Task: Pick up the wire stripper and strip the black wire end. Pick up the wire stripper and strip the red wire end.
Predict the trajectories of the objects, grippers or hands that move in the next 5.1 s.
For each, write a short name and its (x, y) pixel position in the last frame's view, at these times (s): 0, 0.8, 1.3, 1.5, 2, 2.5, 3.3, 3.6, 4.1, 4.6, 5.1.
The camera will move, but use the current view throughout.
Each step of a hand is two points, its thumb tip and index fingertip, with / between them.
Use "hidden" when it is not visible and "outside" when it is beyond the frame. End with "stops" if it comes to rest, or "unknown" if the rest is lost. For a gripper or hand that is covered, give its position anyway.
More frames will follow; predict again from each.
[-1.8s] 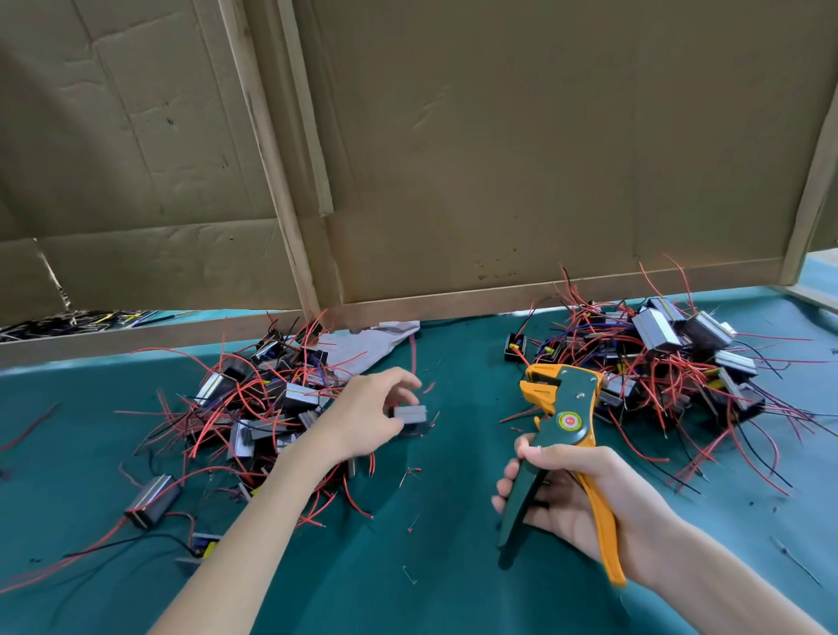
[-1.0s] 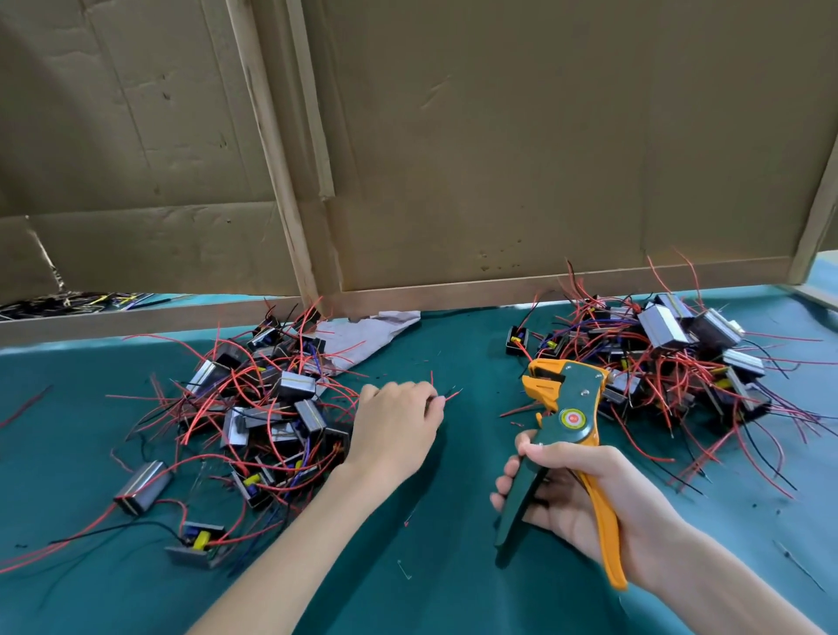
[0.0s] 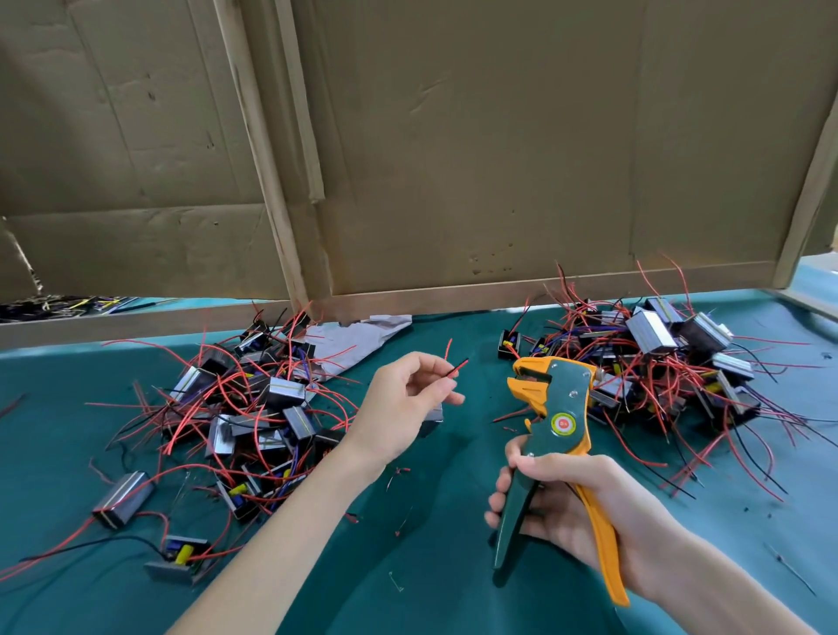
green and orange wire stripper: (562, 435) (560, 445) (561, 451) (561, 455) (573, 450) (565, 448) (557, 460) (559, 469) (558, 446) stops
small metal module with red and black wires: (431, 414) (422, 424) (417, 427) (413, 427) (420, 434) (416, 406) (411, 425) (401, 426) (411, 370) (496, 347) (581, 323)
left hand: (449, 383)/(453, 376) (478, 379)/(479, 388) (480, 387)/(478, 397) (479, 392)/(477, 400) (481, 380)/(470, 385) (468, 363)/(482, 362) (477, 383)/(479, 397) (468, 393)/(469, 405) (441, 316)/(445, 328) (596, 314)/(601, 250) (265, 371)/(273, 379)
right hand: (509, 478)/(501, 469) (505, 504)/(502, 493) (509, 509)/(512, 507) (502, 506)/(514, 507) (499, 490)/(549, 518) (499, 492)/(511, 495) (495, 513)/(508, 510) (490, 514)/(513, 527) (495, 493)/(500, 487) (502, 492)/(495, 475) (497, 478)/(500, 476)

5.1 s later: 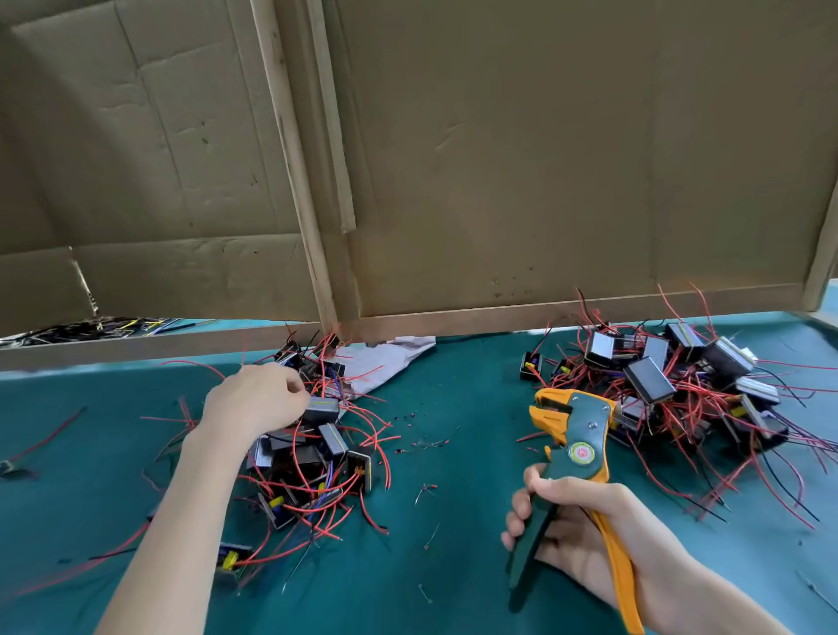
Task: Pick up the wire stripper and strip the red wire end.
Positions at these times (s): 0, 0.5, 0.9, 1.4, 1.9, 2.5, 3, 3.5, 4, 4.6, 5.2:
green and orange wire stripper: (579, 463) (581, 462) (588, 456) (595, 452) (594, 465) (596, 482) (596, 460) (597, 456) (597, 456) (591, 472) (590, 489)
small metal module with long red wires: hidden (363, 372) (463, 384) (474, 425) (475, 431) (460, 440) (478, 455) (484, 445) (477, 416) (466, 402) (452, 408)
left hand: (302, 390)/(308, 398) (363, 340)/(343, 320) (454, 346)/(455, 333) (490, 386)/(483, 372) (510, 389)/(519, 398) (508, 406)/(508, 416) (493, 423)/(494, 429) (487, 419)/(497, 411) (490, 385)/(502, 384) (507, 397)/(523, 408) (497, 411)/(507, 429)
right hand: (523, 498)/(526, 496) (528, 494)/(530, 496) (528, 490)/(532, 492) (540, 485)/(538, 485) (533, 504)/(541, 509) (525, 522)/(551, 537) (530, 491)/(534, 491) (542, 492)/(539, 490) (537, 483)/(538, 488) (533, 517)/(541, 520) (518, 538)/(555, 552)

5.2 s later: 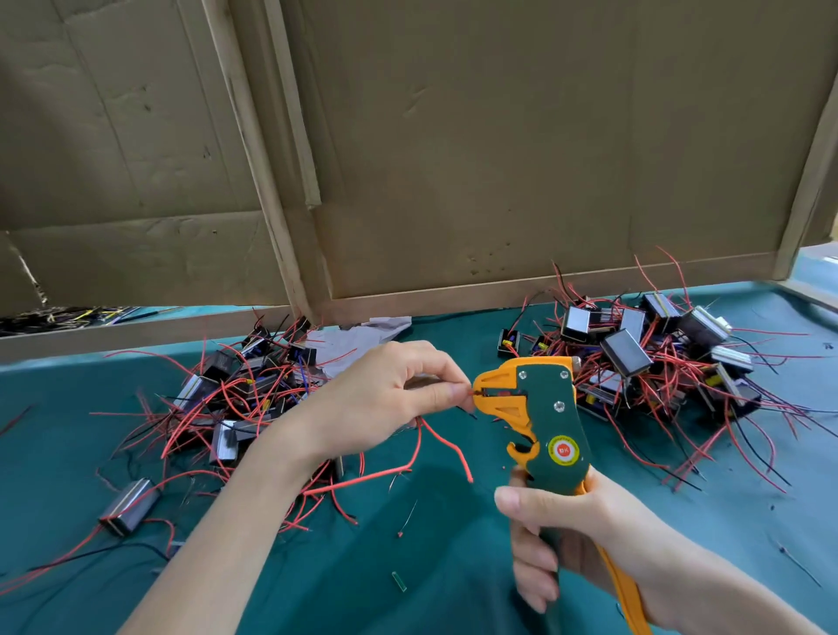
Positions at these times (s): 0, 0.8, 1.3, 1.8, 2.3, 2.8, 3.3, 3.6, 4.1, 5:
green and orange wire stripper: (564, 461) (569, 437) (549, 439) (554, 439) (558, 437) (560, 435) (559, 437) (555, 442) (524, 471) (527, 483)
small metal module with long red wires: (422, 384) hidden hidden hidden hidden hidden hidden hidden (579, 435) (579, 435)
small metal module with red, black and purple wires: (300, 423) (300, 423) (307, 423) (314, 377) (376, 434) (371, 427) (356, 428) hidden hidden hidden
right hand: (490, 515)/(529, 526) (511, 485)/(474, 474) (492, 471)/(490, 464) (496, 472)/(494, 466) (503, 469)/(500, 463) (507, 463)/(502, 458) (503, 478)/(502, 460) (496, 484)/(495, 476) (478, 541)/(483, 534) (468, 547)/(492, 555)

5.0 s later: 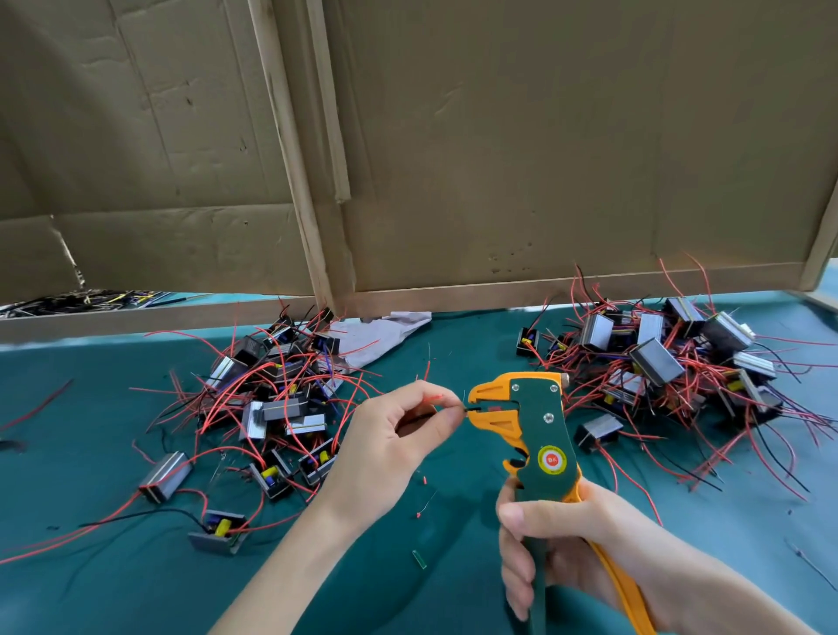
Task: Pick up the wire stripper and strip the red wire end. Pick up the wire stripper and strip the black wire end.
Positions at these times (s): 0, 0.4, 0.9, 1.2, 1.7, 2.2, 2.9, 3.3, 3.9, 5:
green and orange wire stripper: (551, 470) (558, 450) (553, 462) (552, 468) (555, 472) (562, 450) (600, 420) (620, 406) (592, 420) (576, 425)
small metal module with red, black and purple wires: hidden (424, 471) (412, 479) (413, 482) (408, 477) (421, 455) (613, 290) hidden hidden hidden
small metal module with red and black wires: hidden hidden hidden hidden hidden hidden hidden (384, 417) (426, 406) (457, 396)
left hand: (465, 411)/(465, 423) (440, 394)/(458, 425) (454, 408)/(469, 400) (460, 405)/(465, 412) (461, 412)/(463, 424) (460, 391)/(467, 402) (548, 281)/(569, 258) (380, 378)/(385, 384) (410, 383)/(412, 396) (462, 376)/(448, 374)
right hand: (492, 527)/(514, 537) (496, 498)/(507, 498) (502, 520)/(511, 518) (502, 529)/(511, 526) (506, 534)/(522, 533) (503, 503)/(514, 511) (539, 460)/(539, 442) (565, 430)/(552, 407) (543, 458)/(527, 437) (532, 474)/(512, 455)

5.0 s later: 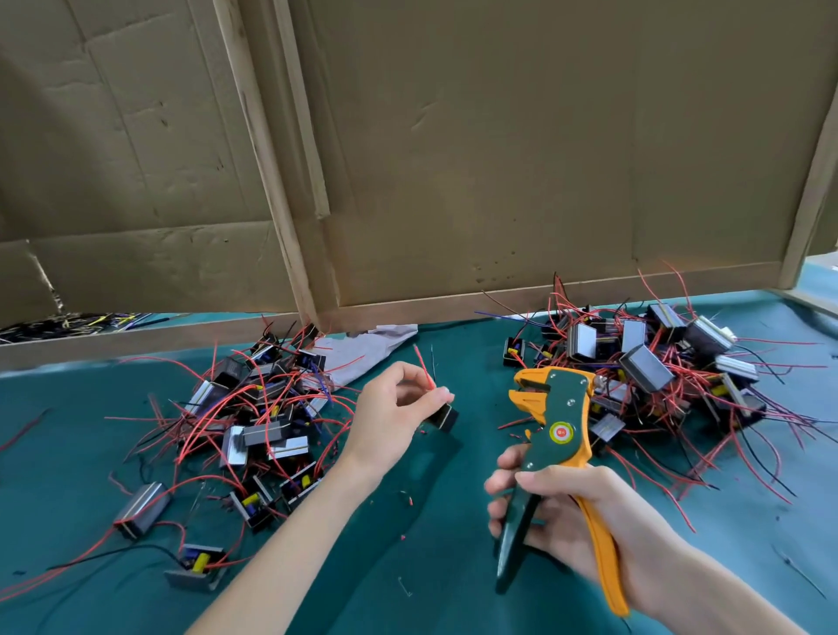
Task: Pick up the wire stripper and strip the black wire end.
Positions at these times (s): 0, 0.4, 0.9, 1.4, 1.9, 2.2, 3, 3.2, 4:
green and orange wire stripper: (559, 443) (560, 443) (565, 451) (565, 451) (559, 467) (567, 468) (584, 438) (571, 450) (569, 463)
small metal module with red and black wires: (441, 415) (442, 421) (449, 422) (446, 432) (436, 440) (434, 441) (436, 422) (439, 422) (430, 433)
left hand: (447, 393)/(432, 391) (455, 375)/(466, 364) (474, 375)/(482, 374) (473, 380)/(480, 385) (481, 390)/(484, 401) (480, 392)/(484, 401) (458, 369)/(482, 380) (470, 386)/(493, 377) (484, 394)/(495, 397)
right hand: (517, 495)/(497, 475) (518, 509)/(497, 487) (508, 527)/(502, 503) (508, 526)/(502, 504) (500, 538)/(503, 520) (494, 512)/(520, 528) (518, 490)/(528, 481) (513, 509)/(517, 501) (505, 516)/(524, 521)

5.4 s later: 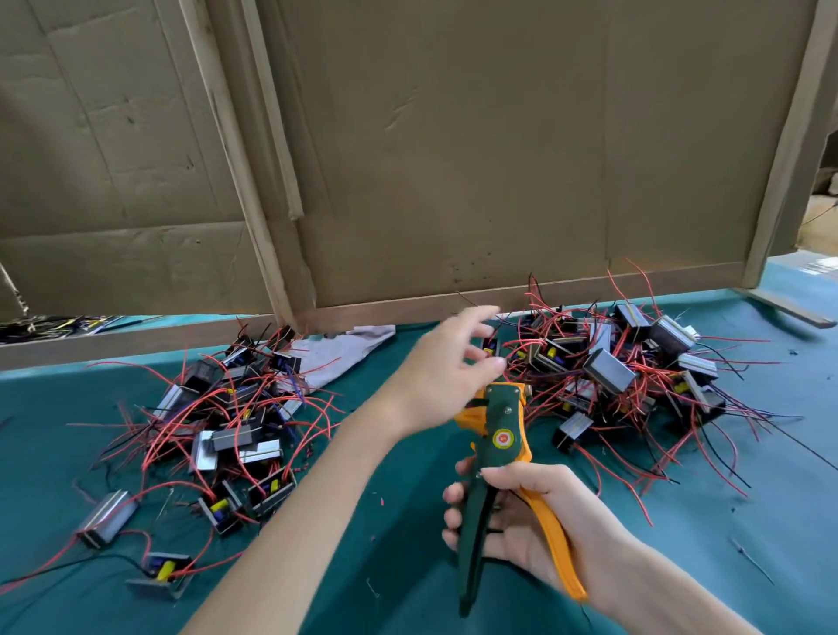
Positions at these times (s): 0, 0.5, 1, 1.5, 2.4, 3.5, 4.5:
green and orange wire stripper: (503, 449) (506, 442) (521, 434) (522, 434) (520, 432) (518, 441) (532, 444)
small dark module with red and black wires: (271, 492) (271, 492) (416, 415) (390, 420) hidden hidden (386, 453)
left hand: (500, 358)/(499, 306) (299, 436)/(309, 441) (380, 380)/(385, 376) (366, 405)/(387, 387) (418, 438)/(440, 444) (441, 384)/(451, 385) (444, 399)/(448, 400)
right hand: (479, 494)/(449, 485) (484, 469)/(446, 457) (488, 458)/(457, 444) (497, 482)/(462, 443) (486, 492)/(458, 447) (477, 509)/(453, 459) (466, 486)/(493, 498)

